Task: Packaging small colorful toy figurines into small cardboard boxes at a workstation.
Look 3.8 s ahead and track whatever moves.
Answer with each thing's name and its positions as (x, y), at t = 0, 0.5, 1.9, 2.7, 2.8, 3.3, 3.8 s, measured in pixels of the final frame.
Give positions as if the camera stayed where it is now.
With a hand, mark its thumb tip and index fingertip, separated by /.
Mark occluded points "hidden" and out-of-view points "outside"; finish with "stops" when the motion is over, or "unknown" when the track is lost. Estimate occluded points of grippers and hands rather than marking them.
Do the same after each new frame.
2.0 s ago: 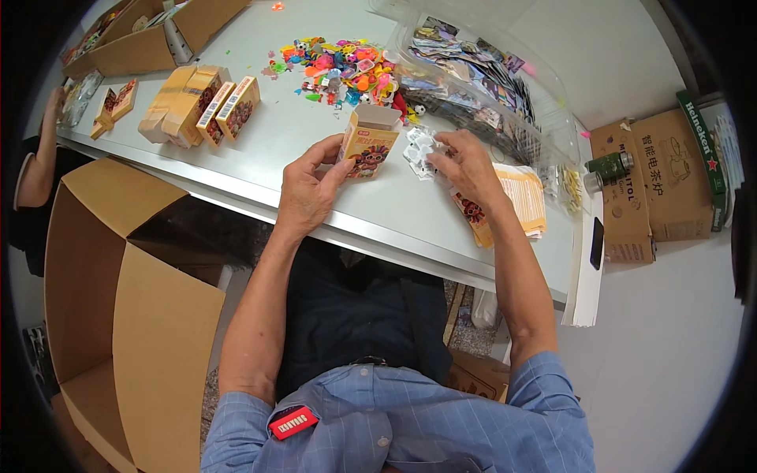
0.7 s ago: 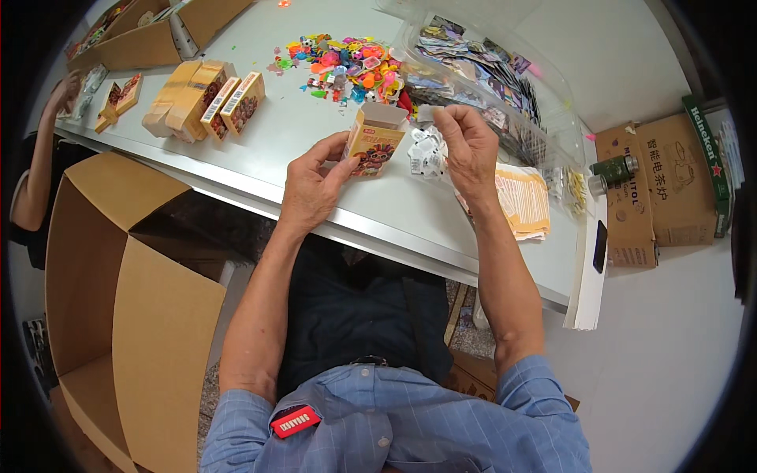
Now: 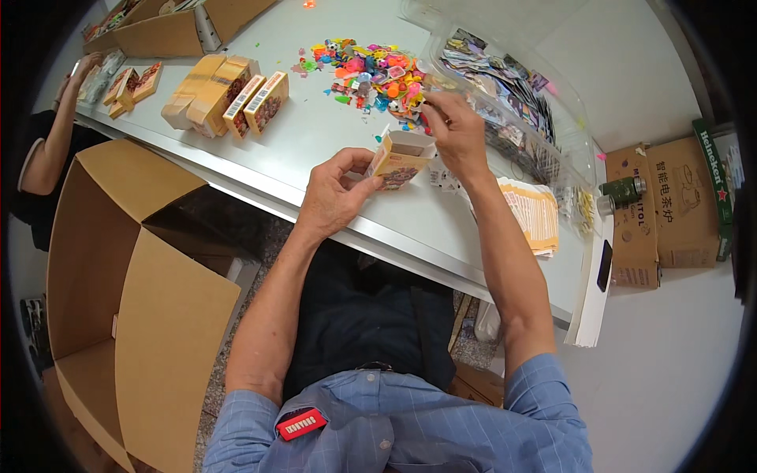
small yellow printed toy box: (400, 161) (396, 156) (396, 156) (382, 141) (386, 141) (395, 155) (394, 155)
orange carrot-shaped toy: hidden hidden (391, 98) (419, 90) (429, 89) (411, 134) (400, 147)
left hand: (378, 180)/(379, 161) (376, 177)/(373, 158) (378, 179)/(372, 159) (371, 167)/(364, 146) (373, 170)/(366, 147) (376, 176)/(372, 156) (377, 178)/(374, 157)
right hand: (427, 104)/(428, 95) (393, 100)/(393, 93) (388, 105)/(395, 98) (408, 93)/(414, 81) (422, 92)/(426, 79) (431, 134)/(433, 118) (413, 147)/(411, 137)

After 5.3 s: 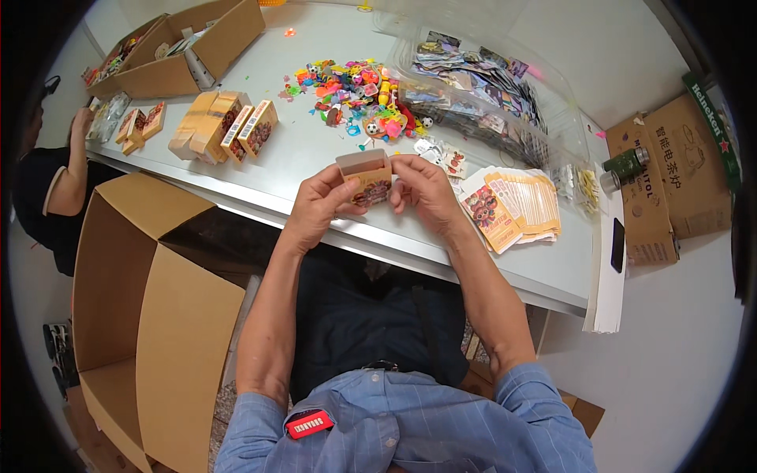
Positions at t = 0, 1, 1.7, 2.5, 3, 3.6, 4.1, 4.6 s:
small yellow printed toy box: (367, 180) (372, 187) (377, 189) (381, 212) stops
left hand: (357, 179)/(365, 167) (350, 166)/(370, 168) (365, 184)/(370, 168) (374, 195)/(382, 183) (375, 188)/(379, 182) (379, 180)/(382, 180) (380, 182)/(386, 180) (380, 195)/(384, 183)
right hand: (395, 168)/(383, 166) (392, 178)/(380, 173) (393, 184)/(387, 168) (401, 198)/(402, 185) (400, 196)/(396, 185) (403, 190)/(398, 185) (405, 190)/(399, 187) (403, 207)/(401, 190)

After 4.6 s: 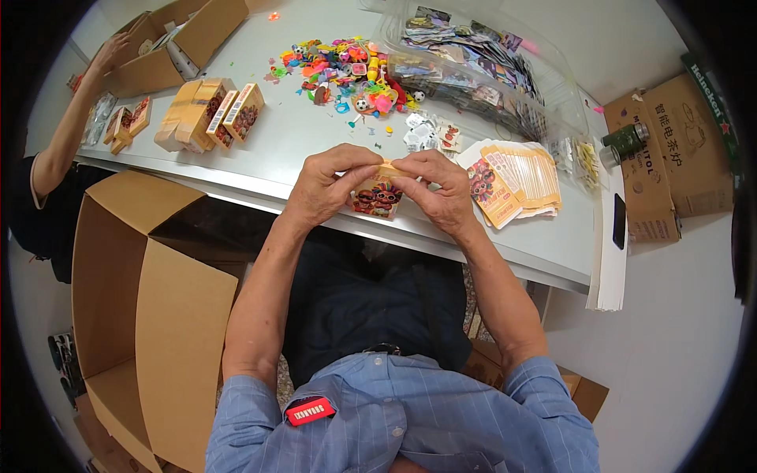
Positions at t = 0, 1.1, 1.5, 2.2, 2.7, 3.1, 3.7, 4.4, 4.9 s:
small yellow printed toy box: (377, 193) (254, 106) (251, 115) stops
small yellow printed toy box: (490, 188) (490, 188) (489, 184) (502, 173) (473, 211) (401, 252) (359, 289) (365, 315) (372, 328)
left hand: (374, 172)/(378, 160) (244, 119)/(238, 113) (363, 164)/(350, 153) (429, 208)/(423, 193) (446, 260)/(435, 170) (414, 255)/(405, 225) (353, 291)/(330, 257) (354, 318)/(354, 296) (355, 314)/(358, 302)
right hand: (399, 184)/(396, 166) (480, 215)/(492, 198) (483, 211)/(510, 180) (520, 184)/(527, 176) (499, 214)/(490, 207) (415, 260)/(402, 256) (373, 279)/(367, 274) (374, 306)/(373, 296) (384, 320)/(381, 299)

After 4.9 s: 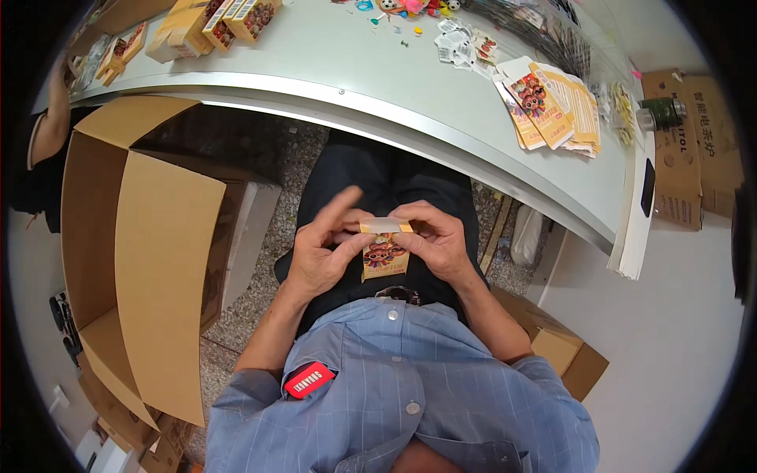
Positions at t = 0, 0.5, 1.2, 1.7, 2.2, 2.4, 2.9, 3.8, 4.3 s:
small yellow printed toy box: (384, 248) (383, 250) (385, 251) (399, 165) (371, 32) (382, 47) (387, 52) (391, 45) (393, 46)
printed character card: hidden hidden hidden hidden hidden hidden outside outside (395, 31)
left hand: (364, 232)/(368, 217) (365, 233)/(371, 226) (369, 255)/(371, 241) (385, 197)/(361, 146) (361, 43)/(350, 21) (372, 62)/(365, 40) (376, 67)/(365, 44) (380, 59)/(373, 37) (382, 59)/(377, 40)
right hand: (397, 242)/(395, 217) (396, 227)/(389, 223) (407, 243)/(397, 226) (413, 197)/(437, 118) (498, 23)/(504, 3) outside outside outside outside

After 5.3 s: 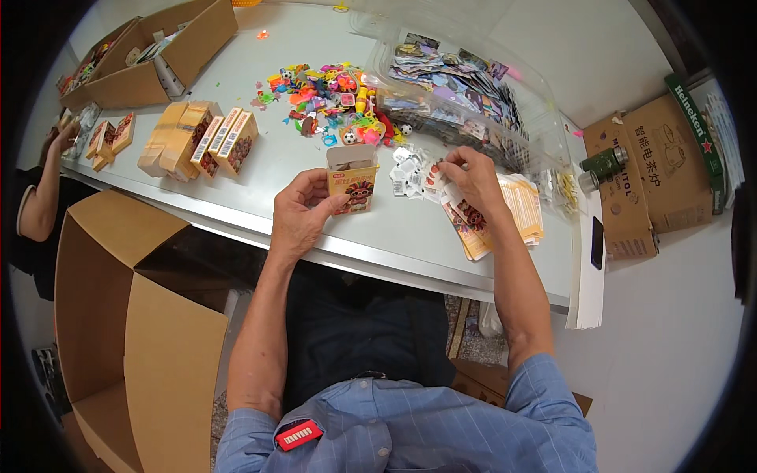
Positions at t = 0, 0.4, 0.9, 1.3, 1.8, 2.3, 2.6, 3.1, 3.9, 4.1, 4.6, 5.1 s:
small yellow printed toy box: (351, 182) (353, 184) (354, 183) (353, 181) (351, 182) (355, 184) (359, 186) (367, 195) (363, 189) stops
small red and white sticker: (440, 169) (437, 146) (392, 145) hidden hidden hidden hidden hidden hidden hidden hidden hidden
small white sticker: hidden hidden hidden (402, 178) (401, 181) (386, 151) hidden hidden hidden hidden hidden hidden
small green toy: hidden hidden hidden hidden hidden hidden hidden (360, 122) (367, 178) hidden hidden hidden
left hand: (344, 197)/(336, 176) (345, 198)/(338, 176) (346, 199)/(339, 177) (345, 196)/(337, 175) (345, 196)/(337, 175) (345, 198)/(339, 176) (349, 204)/(341, 180) (354, 213)/(348, 193) (353, 207)/(348, 188) stops
right hand: (442, 165)/(448, 164) (443, 155)/(445, 149) (403, 157)/(405, 145) (405, 190)/(406, 169) (406, 187)/(414, 184) (394, 159)/(399, 148) (384, 157)/(381, 145) (368, 132)/(366, 119) (380, 166)/(366, 146) (402, 141)/(401, 124) (406, 153)/(403, 147) (386, 159)/(381, 143)

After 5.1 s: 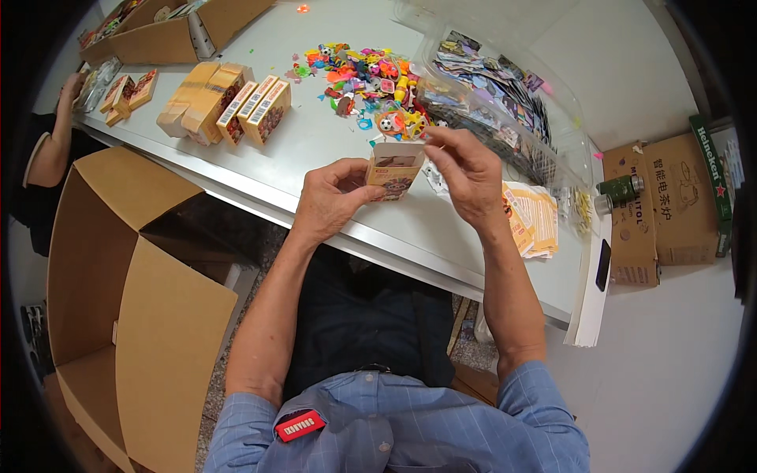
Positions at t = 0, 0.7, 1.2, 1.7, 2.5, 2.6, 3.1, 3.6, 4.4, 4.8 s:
small yellow printed toy box: (394, 173) (396, 182) (392, 189) (391, 208) (390, 218) (390, 218) (392, 218) (396, 207) (284, 115) (284, 115)
left hand: (380, 191)/(378, 171) (378, 198)/(380, 173) (376, 156)/(386, 165) (385, 170)/(389, 170) (386, 192)/(391, 187) (388, 191)/(393, 185) (390, 191)/(395, 186) (388, 214)/(386, 185) (285, 143)/(278, 125) (381, 203)/(379, 183)
right hand: (426, 150)/(423, 134) (424, 168)/(413, 160) (414, 172)/(407, 165) (416, 187)/(402, 177) (413, 207)/(408, 193) (415, 206)/(410, 193) (417, 206)/(412, 193) (419, 200)/(413, 190) (471, 243)/(485, 222) (508, 231)/(533, 205)

